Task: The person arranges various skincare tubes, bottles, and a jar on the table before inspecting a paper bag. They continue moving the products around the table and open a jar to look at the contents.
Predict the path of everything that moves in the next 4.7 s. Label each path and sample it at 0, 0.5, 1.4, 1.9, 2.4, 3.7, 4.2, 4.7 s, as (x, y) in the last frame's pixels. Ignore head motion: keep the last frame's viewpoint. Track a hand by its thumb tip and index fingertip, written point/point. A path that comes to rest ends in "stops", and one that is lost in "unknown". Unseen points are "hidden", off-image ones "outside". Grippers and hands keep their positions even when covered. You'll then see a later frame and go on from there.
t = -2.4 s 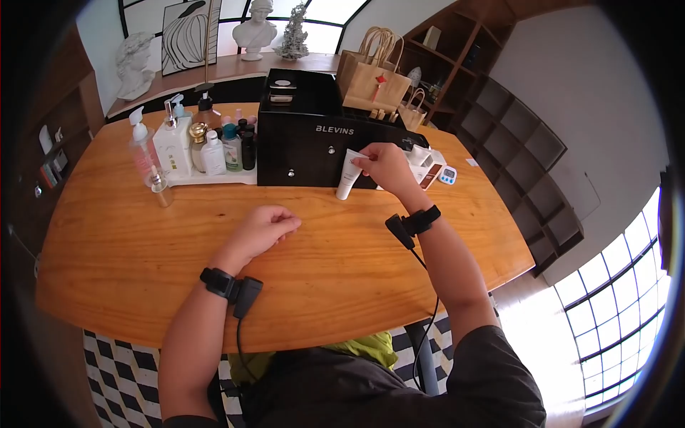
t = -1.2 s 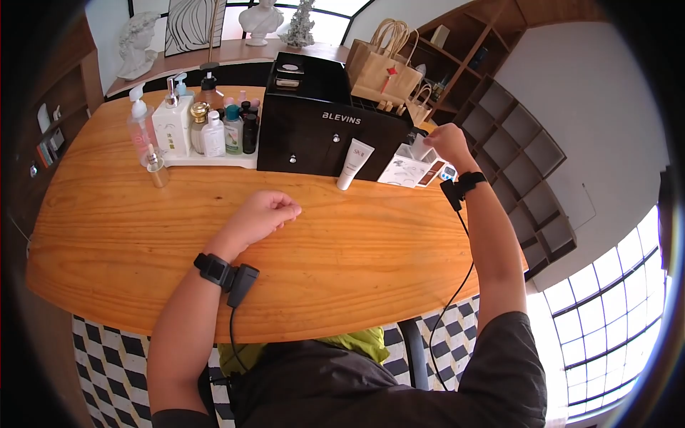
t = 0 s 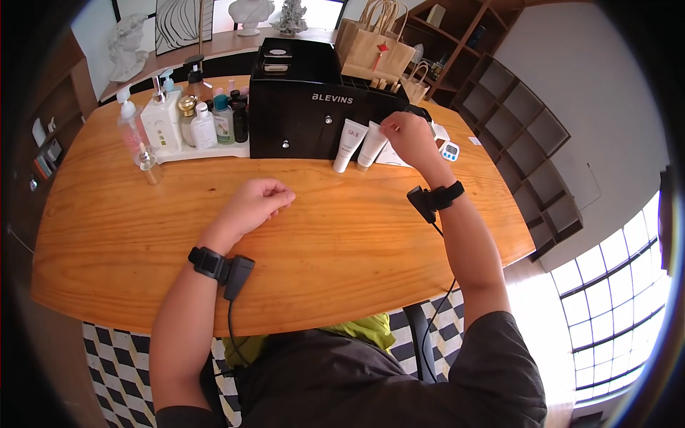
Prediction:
white SK-II tube: (348, 144) (348, 144) (348, 144) (348, 144) (348, 144) (348, 147) (406, 159) (388, 150)
right hand: (385, 128)/(385, 128) (401, 145)/(397, 151) (384, 164)/(382, 170) (383, 165)/(380, 170) (383, 165)/(381, 171) (356, 136)/(362, 133) (414, 147)/(417, 150) (397, 138)/(400, 142)

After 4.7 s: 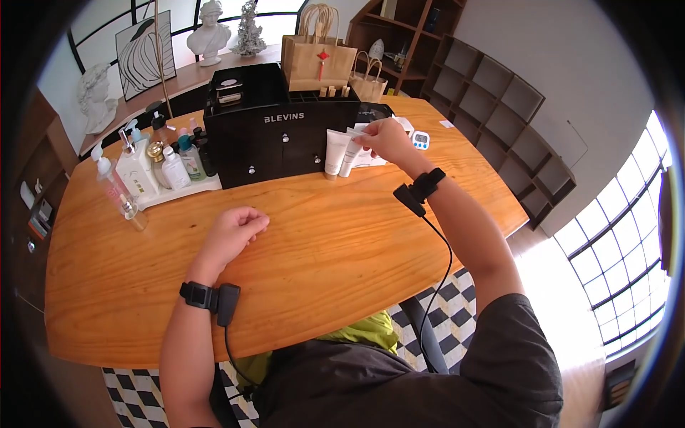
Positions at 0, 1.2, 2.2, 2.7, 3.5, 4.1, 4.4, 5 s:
right hand: (356, 141)/(362, 143) (334, 173)/(336, 180) (341, 180)/(343, 183) (337, 184)/(338, 183) (333, 187)/(335, 183) (334, 181)/(339, 180) stops

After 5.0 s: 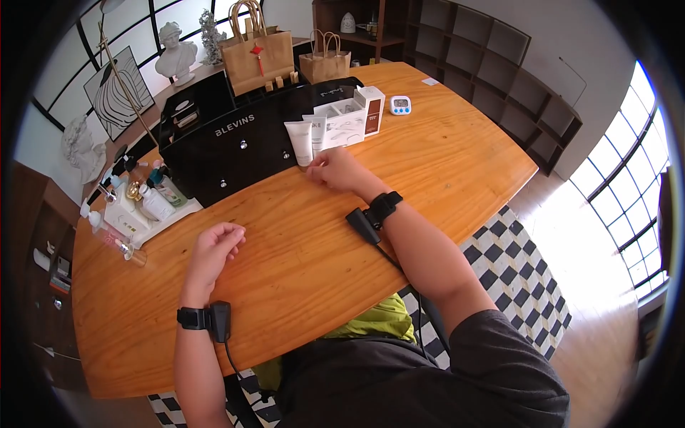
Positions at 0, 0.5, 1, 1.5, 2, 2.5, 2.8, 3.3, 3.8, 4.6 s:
white SK-II tube: (317, 135) (317, 135) (317, 135) (314, 136) (307, 138) (307, 138) (307, 138) (307, 138) (307, 138) (306, 148)
right hand: (311, 172)/(313, 174) (322, 155)/(328, 157) (323, 157)/(329, 159) (312, 157)/(322, 148) (304, 165)/(309, 161) (304, 172)/(308, 161) (304, 171)/(307, 160) (313, 161)/(324, 147) (312, 169)/(321, 168) (299, 130)/(301, 125)

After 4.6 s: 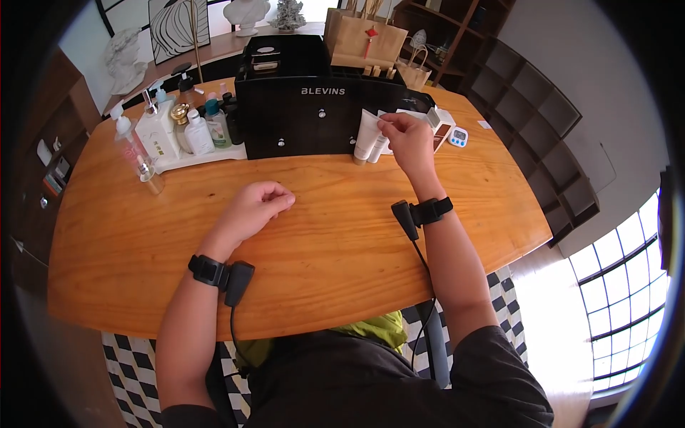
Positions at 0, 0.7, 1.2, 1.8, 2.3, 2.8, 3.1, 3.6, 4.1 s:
white and brown product box: (440, 128) (440, 128) (440, 128) (446, 133) (458, 153) (444, 156) (436, 152) (429, 149) (428, 148)
right hand: (381, 124)/(383, 120) (384, 124)/(384, 115) (452, 121)/(469, 123) (441, 123)/(452, 126) (456, 140)/(466, 143) (433, 156)/(451, 145) (427, 155)/(441, 141) (420, 154)/(437, 140) (419, 155)/(437, 149)

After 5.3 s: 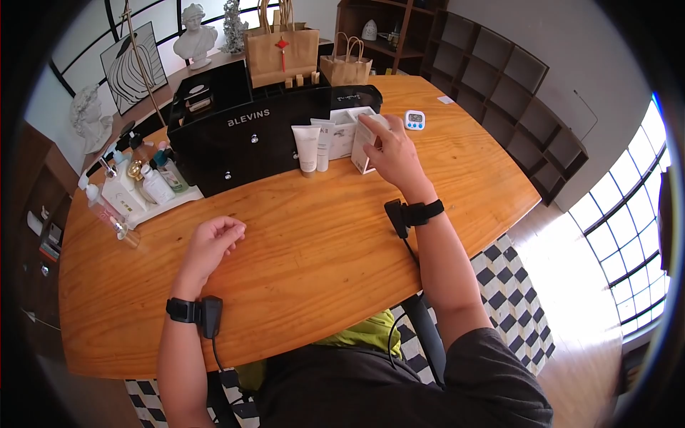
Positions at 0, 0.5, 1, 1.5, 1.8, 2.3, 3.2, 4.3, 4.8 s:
white and brown product box: (367, 144) (368, 144) (369, 144) (370, 144) (371, 145) (371, 145) (369, 146) (387, 127) (386, 124)
right hand: (371, 145)/(364, 119) (373, 146)/(365, 120) (372, 145)/(379, 114) (369, 149)/(384, 117) (382, 143)/(391, 121) (388, 134)/(393, 129) (359, 142)/(370, 124) (389, 126)/(387, 102) (389, 128)/(383, 101)

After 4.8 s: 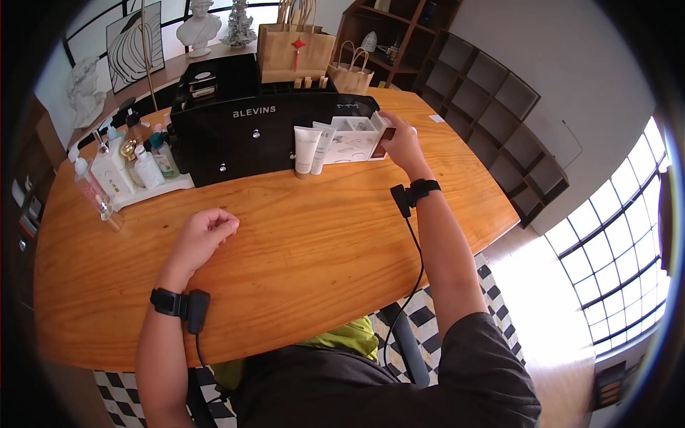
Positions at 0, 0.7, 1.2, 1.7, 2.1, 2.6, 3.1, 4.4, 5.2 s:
left hand: (236, 222)/(237, 227) (236, 221)/(237, 227) (236, 221)/(237, 226) (236, 223)/(237, 223) (233, 220)/(235, 221) (227, 215)/(230, 219) (208, 199)/(212, 205) (232, 220)/(231, 219) (233, 221)/(232, 221)
right hand: (385, 140)/(382, 114) (380, 141)/(379, 114) (390, 139)/(395, 112) (276, 236)/(268, 203) (253, 261)/(252, 213) (252, 286)/(243, 242) (271, 185)/(266, 192) unknown

